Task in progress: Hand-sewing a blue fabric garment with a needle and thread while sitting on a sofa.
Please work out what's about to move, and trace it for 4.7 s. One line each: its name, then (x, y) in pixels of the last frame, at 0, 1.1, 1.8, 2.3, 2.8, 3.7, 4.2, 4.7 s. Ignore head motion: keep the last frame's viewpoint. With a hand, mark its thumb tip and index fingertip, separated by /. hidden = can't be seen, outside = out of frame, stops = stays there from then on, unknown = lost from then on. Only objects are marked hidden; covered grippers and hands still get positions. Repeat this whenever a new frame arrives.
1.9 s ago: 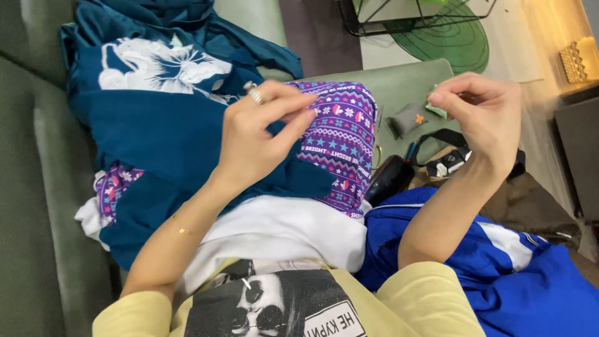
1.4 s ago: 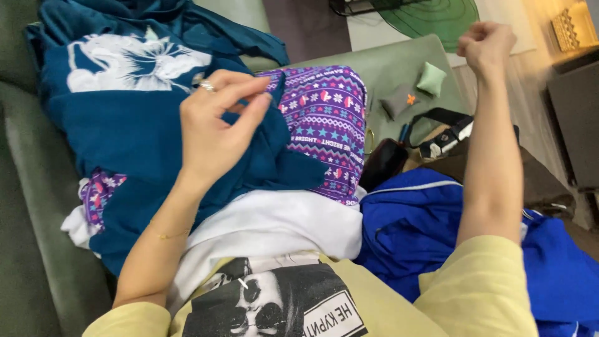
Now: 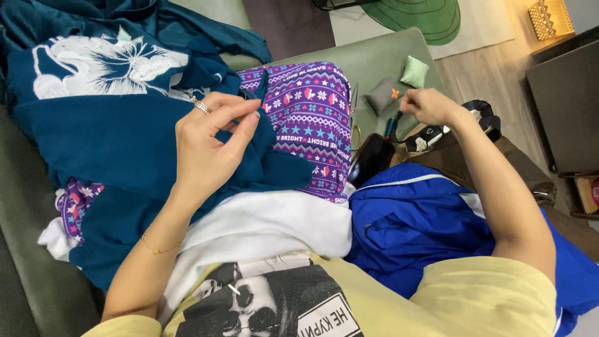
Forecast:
sewing needle: hidden (123, 183) (37, 248) (54, 286) (73, 285) (69, 284) (68, 282) (63, 286)
thin teal thread: hidden (148, 185) (90, 250) (105, 261) (120, 271) hidden hidden hidden
left hand: (254, 112)/(261, 99) (137, 189)/(141, 184) (43, 247)/(70, 257) (56, 287)/(33, 289) (83, 290)/(56, 287) (82, 289)/(69, 284) (87, 287)/(66, 288) (82, 290)/(63, 293)
right hand: (403, 108)/(408, 110) (160, 175)/(157, 175) (113, 230)/(114, 237) unknown

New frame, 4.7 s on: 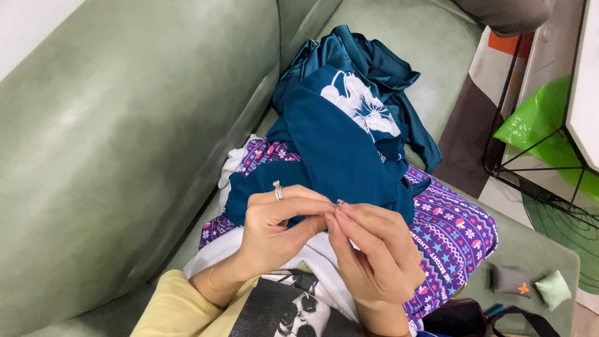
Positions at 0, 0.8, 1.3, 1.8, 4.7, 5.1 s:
sewing needle: (334, 206) (337, 208) (342, 213) (343, 213) hidden (325, 60)
thin teal thread: hidden hidden hidden hidden (305, 79) (430, 155)
right hand: (329, 217)/(341, 216) (330, 221)/(342, 220) (342, 236)/(344, 189) (366, 199)/(353, 201) (480, 190)/(478, 178) (467, 180)/(465, 175)

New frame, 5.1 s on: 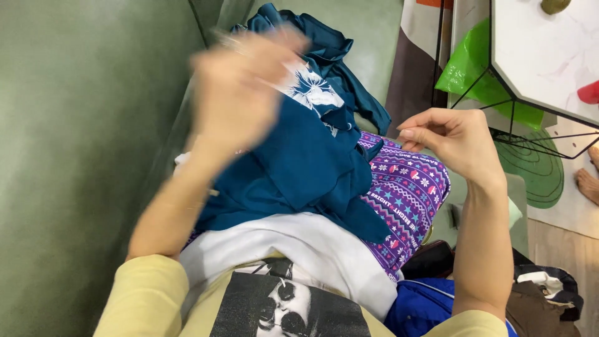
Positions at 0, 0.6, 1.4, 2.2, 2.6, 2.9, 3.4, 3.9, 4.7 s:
sewing needle: (227, 40) (262, 70) (305, 107) (269, 60) (241, 47) (233, 49) (279, 165) (218, 70) hidden
thin teal thread: (360, 117) (368, 117) (315, 123) (300, 110) (285, 101) (279, 101) (316, 146) (271, 118) (276, 132)
left hand: (270, 60)/(288, 48) (350, 114)/(353, 112) (309, 97)/(305, 105) (268, 62)/(272, 70) (238, 47)/(244, 55) (230, 49)/(237, 57) (279, 180)/(287, 187) (231, 80)/(238, 88) (238, 49)/(241, 54)
right hand: (402, 134)/(399, 129) (393, 142)/(383, 133) (316, 143)/(323, 123) (335, 152)/(328, 153) (344, 153)/(332, 158) (344, 153)/(332, 158) (360, 97)/(353, 92) (298, 145)/(308, 148) (300, 198)/(327, 204)

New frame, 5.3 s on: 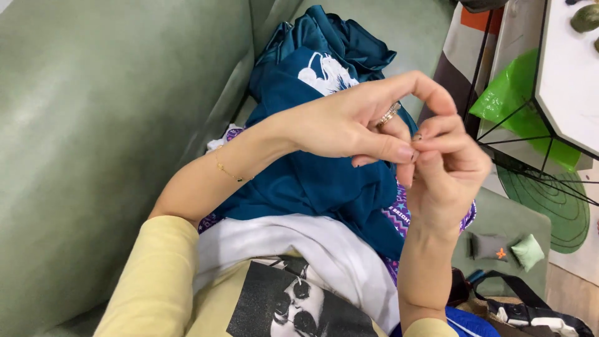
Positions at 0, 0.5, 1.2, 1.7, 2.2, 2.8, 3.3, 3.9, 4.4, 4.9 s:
teal garment with white flower embroidery: (314, 164) (314, 164) (314, 164) (329, 140) (343, 127) (339, 127) (335, 128) stops
sewing needle: hidden hidden hidden (335, 201) (359, 194) (352, 191) (352, 189) (342, 220) (324, 207) (323, 205)
left hand: (419, 157)/(444, 122) (357, 94)/(352, 104) (288, 159)/(291, 155) (318, 190)/(315, 178) (322, 201)/(315, 182) (313, 190)/(321, 180) (326, 208)/(325, 188) (314, 200)/(312, 175) stops

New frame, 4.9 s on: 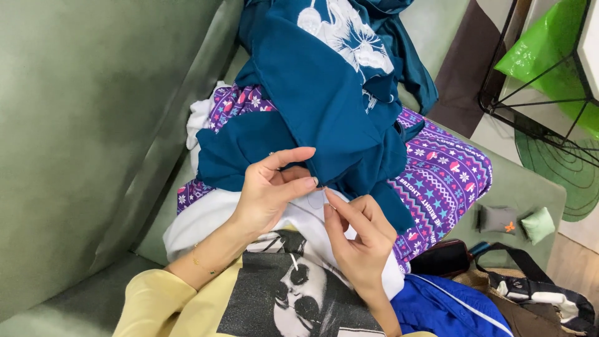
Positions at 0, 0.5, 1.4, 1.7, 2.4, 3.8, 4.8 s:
sewing needle: (320, 188) (320, 191) (321, 198) (321, 202) (319, 197) (321, 206) hidden
left hand: (314, 183)/(312, 152) (316, 189)/(313, 158) (316, 199)/(315, 163) (317, 199)/(318, 166) (313, 190)/(311, 168) (317, 203)/(317, 159) (311, 185)/(314, 158)
right hand: (329, 204)/(329, 192) (329, 205)/(327, 194) (330, 207)/(329, 201) (324, 211)/(330, 204) (325, 204)/(327, 199) (319, 203)/(324, 206) (312, 179)/(317, 176)

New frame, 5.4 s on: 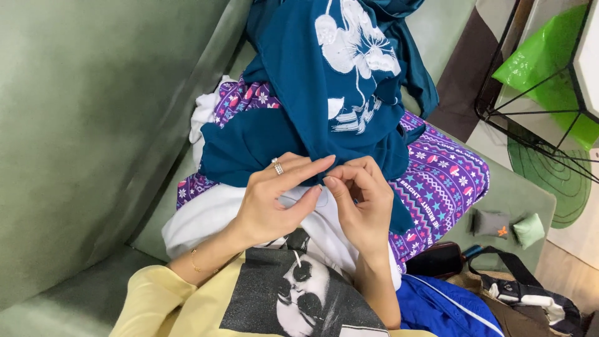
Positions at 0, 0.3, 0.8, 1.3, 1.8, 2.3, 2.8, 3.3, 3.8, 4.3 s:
left hand: (318, 185)/(333, 160) (312, 181)/(325, 157) (317, 185)/(320, 155) (314, 184)/(311, 142) (313, 189)/(307, 143) (316, 188)/(308, 147) (318, 198)/(315, 151) (317, 194)/(311, 151) (317, 197)/(312, 155) (320, 197)/(316, 154)
right hand: (330, 172)/(327, 176) (325, 176)/(326, 180) (326, 182)/(336, 183) (324, 210)/(334, 199) (331, 209)/(333, 203) (335, 210)/(330, 204) (344, 207)/(336, 206) (328, 210)/(331, 203) (339, 202)/(334, 203) (332, 205)/(333, 199)

